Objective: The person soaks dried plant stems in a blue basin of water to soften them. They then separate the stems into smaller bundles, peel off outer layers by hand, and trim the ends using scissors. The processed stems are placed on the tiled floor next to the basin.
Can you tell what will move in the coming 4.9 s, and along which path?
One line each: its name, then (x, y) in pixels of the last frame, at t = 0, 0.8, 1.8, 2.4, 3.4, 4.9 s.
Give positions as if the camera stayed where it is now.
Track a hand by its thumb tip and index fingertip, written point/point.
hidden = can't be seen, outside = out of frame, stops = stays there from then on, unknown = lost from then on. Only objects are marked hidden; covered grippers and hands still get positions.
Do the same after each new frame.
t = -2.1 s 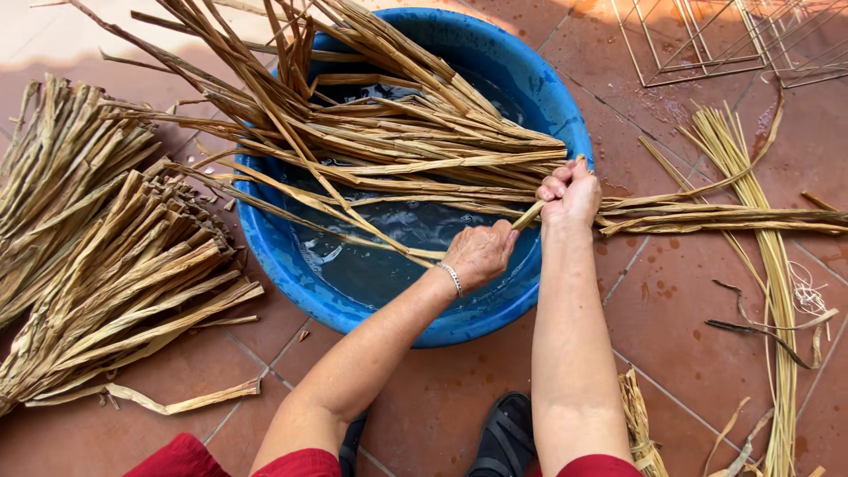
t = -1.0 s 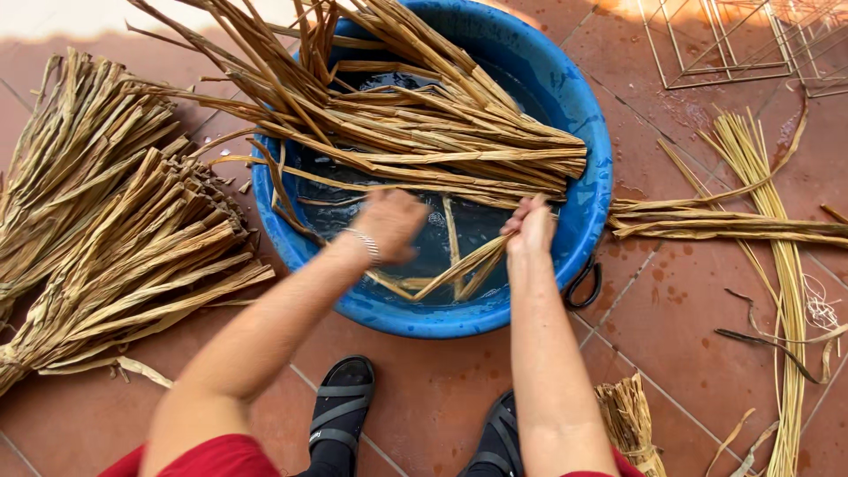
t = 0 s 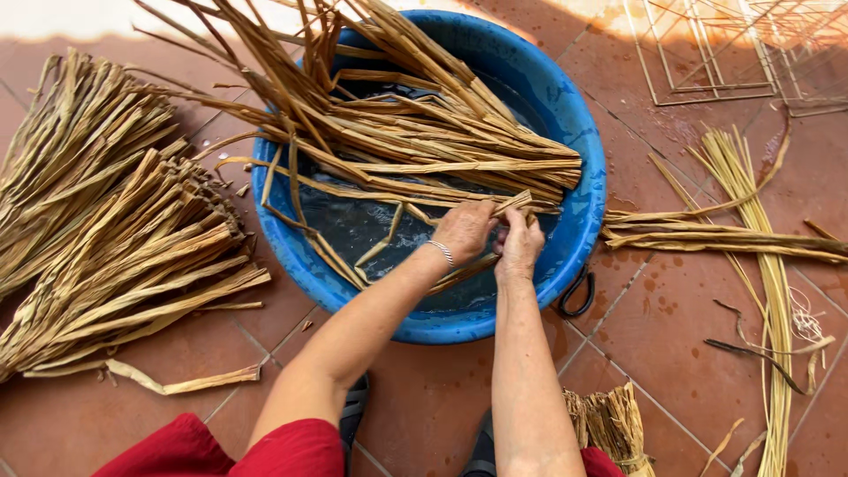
small bunch of wet plant stems: (431, 281) (457, 251) (521, 213) (562, 233) (405, 299) (411, 253)
left hand: (498, 219)/(490, 210) (516, 250)/(505, 250) (373, 263)/(369, 242) (542, 243)/(560, 138) (446, 227)/(451, 214) (495, 241)/(482, 243)
right hand: (511, 207)/(509, 211) (644, 180)/(642, 185) (783, 179)/(761, 178) (770, 125)/(739, 134) (504, 219)/(499, 221) (572, 192)/(557, 193)

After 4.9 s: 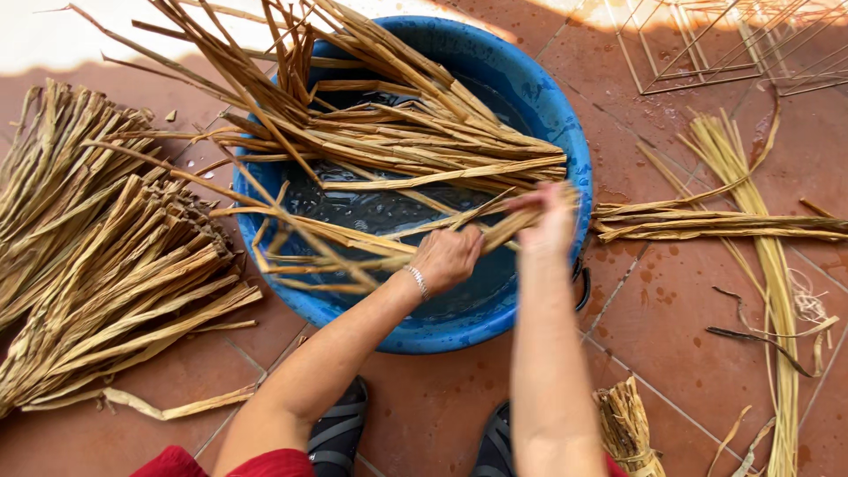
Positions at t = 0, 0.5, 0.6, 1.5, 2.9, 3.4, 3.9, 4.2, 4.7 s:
small bunch of wet plant stems: (398, 260) (402, 273) (409, 278) (390, 309) (423, 253) (455, 232) (437, 233) (396, 310) (405, 312)
left hand: (479, 241)/(467, 244) (367, 261)/(361, 260) (350, 263)/(348, 257) (436, 242)/(437, 243) (459, 263)/(447, 266) (403, 262)/(389, 263) (335, 249)/(340, 241) (380, 223)/(381, 220) (426, 232)/(428, 227)
right hand: (553, 186)/(538, 188) (595, 176)/(573, 181) (563, 176)/(537, 184) (477, 212)/(477, 212) (604, 173)/(602, 174) (662, 179)/(663, 179) (624, 178)/(612, 183) (475, 217)/(473, 222) (473, 221)/(476, 226)

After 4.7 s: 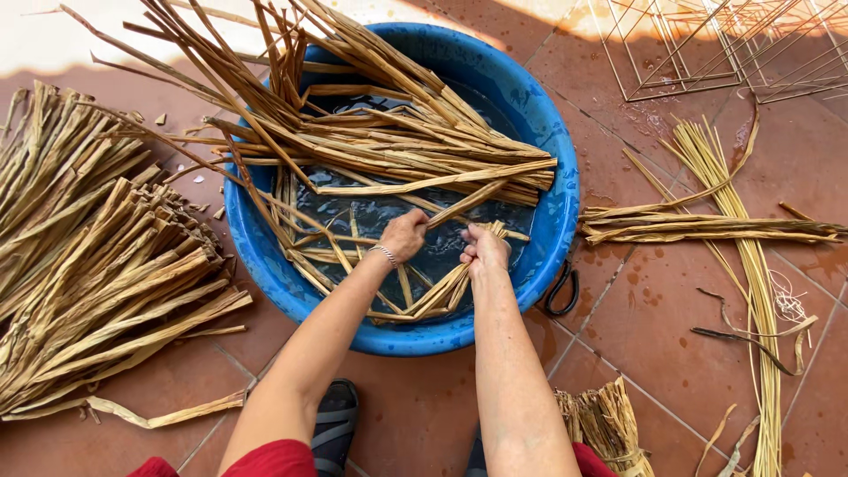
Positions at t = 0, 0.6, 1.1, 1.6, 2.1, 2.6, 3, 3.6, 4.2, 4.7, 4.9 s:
small bunch of wet plant stems: (404, 310) (402, 311) (390, 301) (394, 306) (400, 315) (408, 303) (408, 257) (499, 233) (509, 222) (517, 231) (537, 233)
left hand: (426, 231)/(427, 226) (458, 221)/(453, 226) (468, 231)/(462, 245) (456, 226)/(453, 237) (438, 256)/(432, 253) (467, 222)/(464, 231) (482, 230)/(469, 238) (445, 267)/(433, 269) (344, 246)/(348, 240) (534, 269)/(530, 191) (530, 244)/(523, 232)
right hand: (472, 220)/(475, 226) (471, 214)/(477, 216) (480, 206)/(479, 212) (459, 208)/(461, 211) (452, 236)/(455, 236) (470, 204)/(461, 209) (549, 163)/(541, 165) (678, 160)/(674, 157) (695, 156)/(685, 156) (658, 127)/(633, 147) (705, 139)/(682, 153)

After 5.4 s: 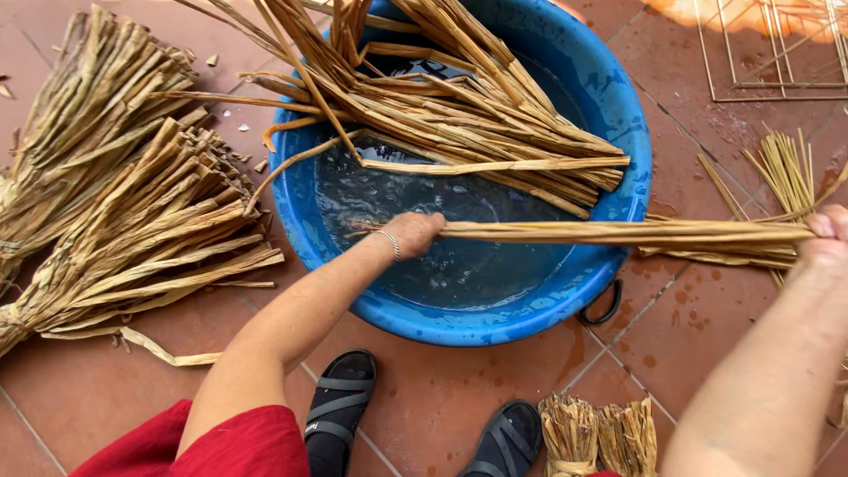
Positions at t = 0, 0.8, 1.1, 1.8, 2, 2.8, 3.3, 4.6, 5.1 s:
small bunch of wet plant stems: (583, 233) (573, 235) (556, 237) (564, 221) (571, 211) (550, 313) (490, 377) (499, 380) (507, 378)
black scissors: (603, 301) (603, 301) (603, 301) (603, 301) (603, 301) (603, 301) (596, 296) (629, 380) (664, 380)
left hand: (432, 233)/(436, 227) (385, 213)/(378, 200) (478, 280)/(504, 217) (399, 211)/(402, 196) (468, 256)/(459, 237) (445, 183)/(457, 189) (472, 254)/(482, 262) (557, 327)/(556, 311) (559, 334)/(561, 320)
right hand: outside (831, 200)/(793, 207) (753, 182)/(734, 195) (846, 218)/(820, 235) (847, 209)/(834, 234) (714, 328)/(705, 333) (595, 288)/(609, 289) (606, 385)/(621, 336) (653, 384)/(660, 343)

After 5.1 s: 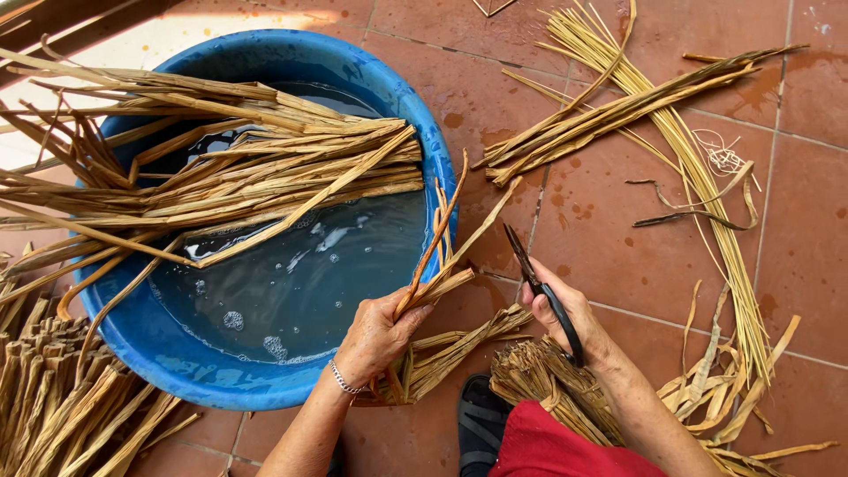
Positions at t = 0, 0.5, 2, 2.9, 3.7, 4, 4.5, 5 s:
small bunch of wet plant stems: (404, 375) (405, 376) (380, 388) (383, 394) (386, 396) (389, 392) (388, 390) (350, 367)
black scissors: (541, 289) (555, 282) (510, 283) (509, 299) (526, 303) (503, 296) (528, 269) (523, 235)
left hand: (428, 308)/(428, 292) (424, 315)/(427, 299) (358, 311)/(343, 319) (363, 309)/(373, 310) (371, 296)/(387, 270) (386, 311)/(405, 290) (377, 304)/(397, 288) (276, 277)/(300, 265)
right hand: (530, 299)/(530, 256) (541, 286)/(531, 260) (508, 290)/(481, 257) (489, 312)/(487, 259) (515, 324)/(496, 280) (502, 312)/(474, 267) (527, 260)/(501, 261) (524, 251)/(515, 221)

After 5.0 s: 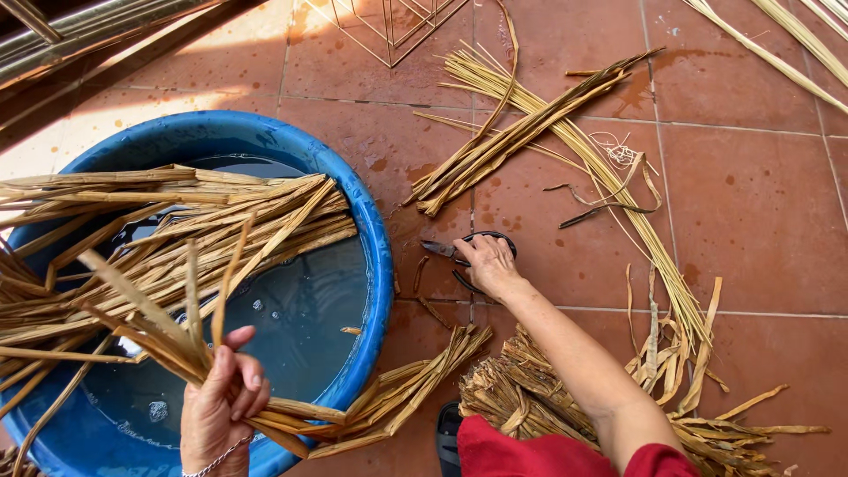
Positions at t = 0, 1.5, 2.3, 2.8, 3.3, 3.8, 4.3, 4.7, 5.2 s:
small bunch of wet plant stems: (311, 424) (306, 333) (287, 331) (277, 329) (280, 305) (377, 103) (561, 100) (526, 98) (525, 107)
left hand: (219, 348)/(244, 331) (307, 367)/(284, 317) (294, 350)/(263, 307) (270, 339)/(269, 331) (188, 376)/(193, 378) (220, 327)/(190, 268) (279, 344)/(272, 319) (303, 350)/(300, 328) (302, 367)/(296, 354)
right hand: (473, 270)/(458, 244) (323, 329)/(305, 328) (341, 297)/(341, 293) (347, 295)/(349, 284) (386, 239)/(384, 229) (538, 66)/(537, 44) (528, 149)/(525, 158) (443, 152)/(468, 174) (453, 169)/(472, 175)

